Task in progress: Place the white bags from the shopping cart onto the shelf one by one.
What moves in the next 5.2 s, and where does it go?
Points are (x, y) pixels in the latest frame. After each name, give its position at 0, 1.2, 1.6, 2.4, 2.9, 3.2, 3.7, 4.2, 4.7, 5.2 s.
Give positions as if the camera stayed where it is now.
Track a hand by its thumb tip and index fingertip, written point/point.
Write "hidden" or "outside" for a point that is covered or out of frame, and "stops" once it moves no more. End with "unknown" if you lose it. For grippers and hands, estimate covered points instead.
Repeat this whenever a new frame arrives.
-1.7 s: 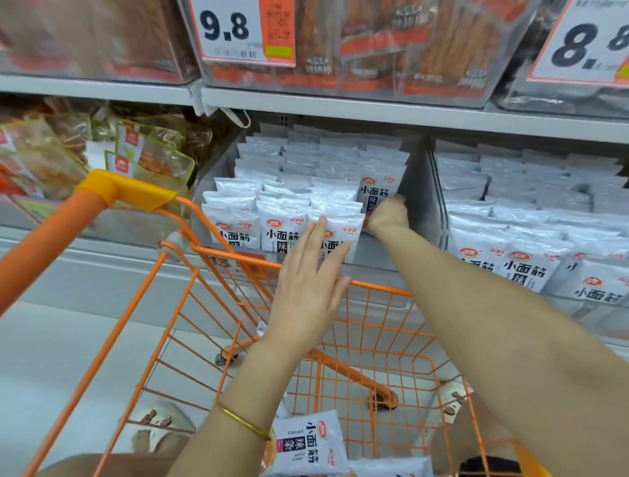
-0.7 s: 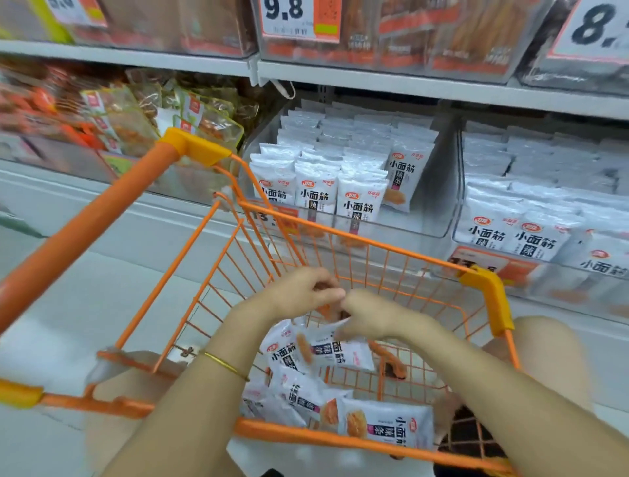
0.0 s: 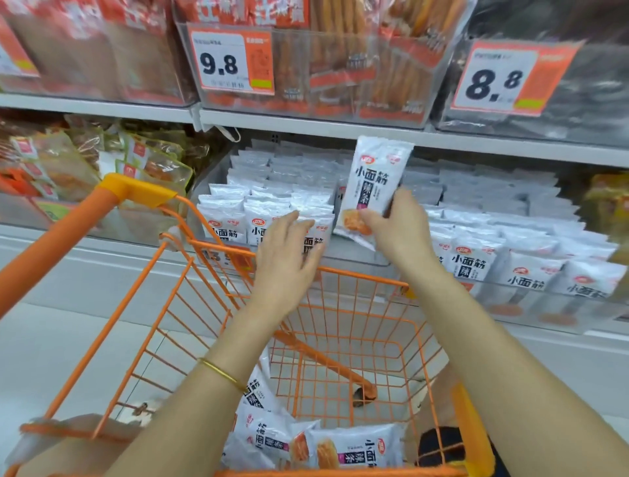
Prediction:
white snack bag: (371, 189) (352, 213) (352, 213) (352, 213) (352, 213) hidden hidden hidden hidden hidden
white snack bag: (278, 440) (278, 440) (265, 447) (296, 351) (330, 266) (347, 202) (350, 218) (349, 217) (350, 222) (350, 222)
left hand: (319, 240)/(310, 217) (285, 259)/(293, 240) (251, 297)/(265, 286) (288, 298)/(281, 310) (305, 231)/(298, 208) (306, 274)/(307, 235) (309, 278)/(312, 238) (310, 279)/(312, 239) (309, 277)/(322, 252) (318, 280)/(331, 264)
right hand: (362, 207)/(376, 201) (314, 262)/(311, 250) (274, 449)/(282, 428) (293, 361)/(292, 349) (328, 273)/(333, 264) (365, 210)/(372, 198) (360, 227)/(373, 216) (354, 236)/(368, 219) (355, 433)/(351, 402) (357, 435)/(359, 425)

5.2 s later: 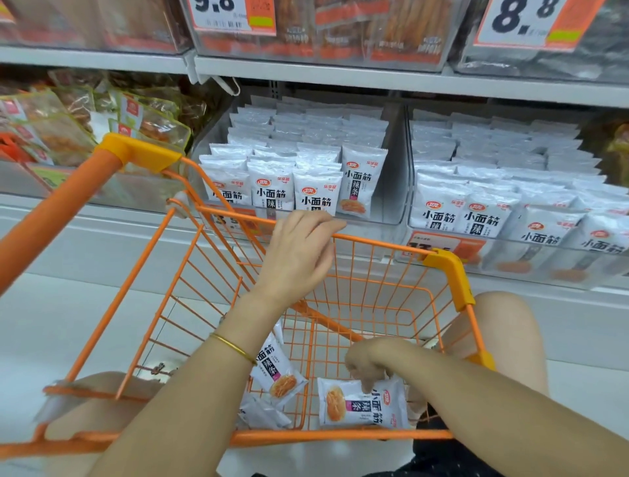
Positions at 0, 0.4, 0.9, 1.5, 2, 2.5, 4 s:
white snack bag: (362, 403) (374, 334) (364, 243) (360, 188) (356, 186) (356, 186) hidden
white snack bag: (278, 334) (278, 334) (278, 334) (278, 334) (278, 334) (270, 316) (344, 198)
left hand: (326, 240)/(340, 223) (353, 317)/(356, 302) (349, 253)/(352, 247) (325, 237)/(325, 212) (285, 249)/(279, 259) (257, 300)/(284, 282) (345, 229)/(361, 214)
right hand: (365, 387)/(367, 378) (366, 309)/(355, 309) (369, 235)/(383, 218) (376, 179)/(377, 180) (386, 169)/(386, 139) (303, 276)/(293, 271) (359, 166)/(363, 154)

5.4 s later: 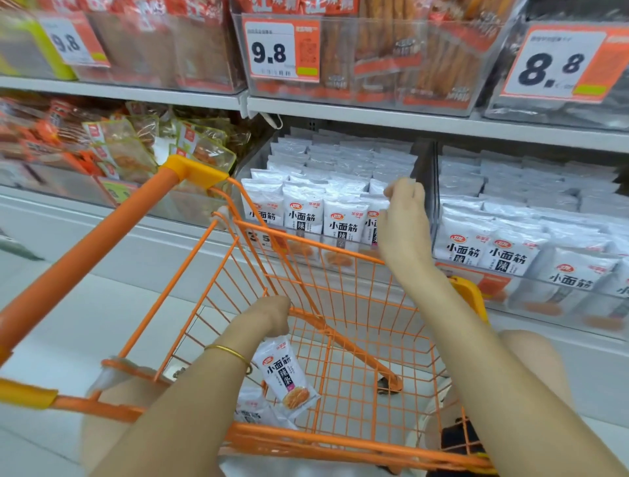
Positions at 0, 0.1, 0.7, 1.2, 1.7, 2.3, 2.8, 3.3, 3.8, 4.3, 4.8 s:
white snack bag: (286, 375) (286, 378) (328, 316) (394, 204) (380, 224) (380, 239) (394, 233) hidden hidden hidden hidden
white snack bag: (258, 408) (258, 408) (258, 408) (258, 408) (249, 412) (285, 375) (368, 257) (398, 212) (388, 231) (386, 239) (386, 239)
white snack bag: hidden hidden hidden hidden hidden (258, 408) (258, 408) (258, 408) (258, 408) (258, 408) (274, 424)
left hand: (281, 323)/(284, 312) (277, 330)/(282, 318) (326, 277)/(324, 277) (293, 353)/(289, 344) (269, 394)/(257, 375) (287, 322)/(285, 329) (368, 199)/(369, 206) (374, 192)/(383, 162) (360, 216)/(373, 186) (280, 370)/(288, 363) (255, 405)/(269, 400)
right hand: (398, 212)/(389, 191) (370, 235)/(358, 219) (333, 308)/(343, 307) (413, 188)/(413, 196) (400, 217)/(402, 216) (401, 225)/(413, 215) (383, 211)/(379, 212) (395, 208)/(403, 194) (403, 220)/(411, 208) (345, 263)/(343, 245) (312, 328)/(313, 318)

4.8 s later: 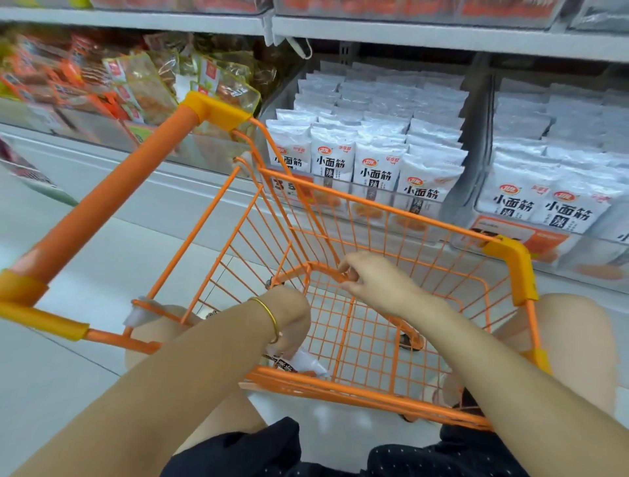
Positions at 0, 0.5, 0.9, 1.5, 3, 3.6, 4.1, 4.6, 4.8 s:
white snack bag: (298, 364) (352, 245) (383, 113) (381, 168) (369, 151) stops
left hand: (280, 346)/(293, 343) (354, 233)/(358, 207) (379, 111)/(380, 78) (379, 156)/(383, 132) (368, 100)/(365, 88) (316, 112)/(313, 102) (319, 105)/(316, 87) (322, 101)/(321, 84) (339, 90)/(340, 68)
right hand: (337, 278)/(338, 269) (365, 272)/(369, 253) (377, 154)/(404, 118) (411, 170)/(415, 149) (417, 111)/(432, 104) (339, 129)/(345, 112) (333, 119)/(345, 112) (333, 119)/(343, 109) (368, 98)/(387, 86)

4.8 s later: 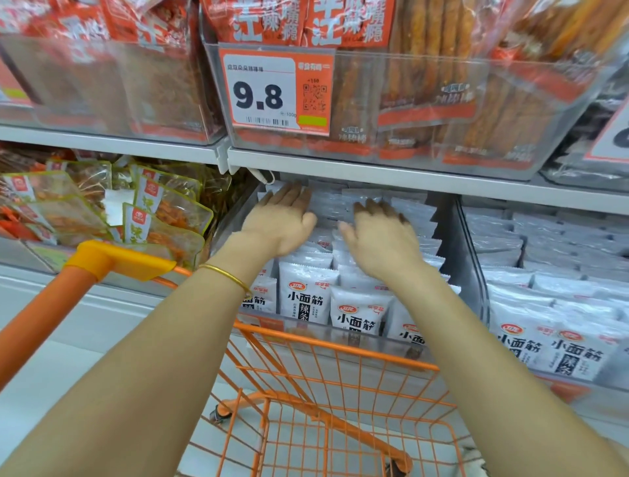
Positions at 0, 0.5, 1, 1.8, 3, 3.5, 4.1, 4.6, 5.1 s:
clear plastic bin of white bags: (344, 270) (344, 270) (340, 272) (341, 251) (333, 257) stops
left hand: (306, 210)/(305, 184) (316, 217)/(314, 197) (311, 324)/(312, 325) (304, 285)/(312, 284) (325, 238)/(321, 215) (341, 241)/(338, 215) (587, 301)/(537, 253) (628, 295)/(597, 253) outside/(612, 255)
right hand: (341, 222)/(358, 205) (407, 229)/(406, 220) (397, 343)/(387, 343) (385, 298)/(379, 299) (342, 251)/(355, 227) (382, 243)/(401, 223) (593, 292)/(579, 272) outside outside

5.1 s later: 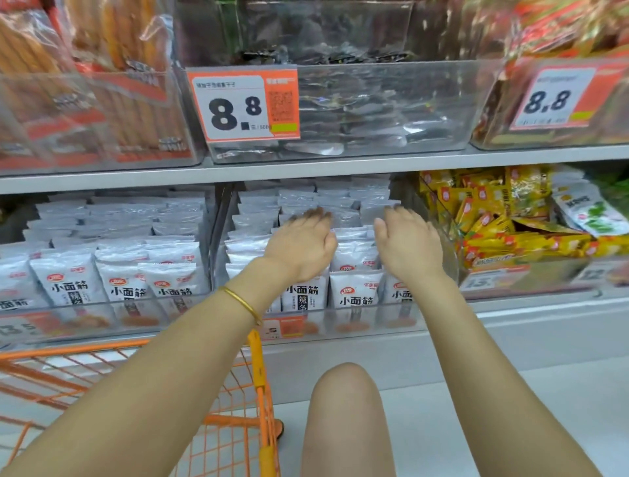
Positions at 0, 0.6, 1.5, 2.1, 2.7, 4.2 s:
left hand: (329, 230)/(329, 209) (306, 213)/(300, 192) (291, 322)/(285, 321) (276, 303)/(275, 300) (275, 307)/(271, 297) (231, 245)/(249, 234)
right hand: (380, 219)/(386, 216) (353, 205)/(357, 191) (322, 306)/(326, 302) (321, 280)/(321, 282) (327, 283)/(325, 288) (321, 240)/(308, 227)

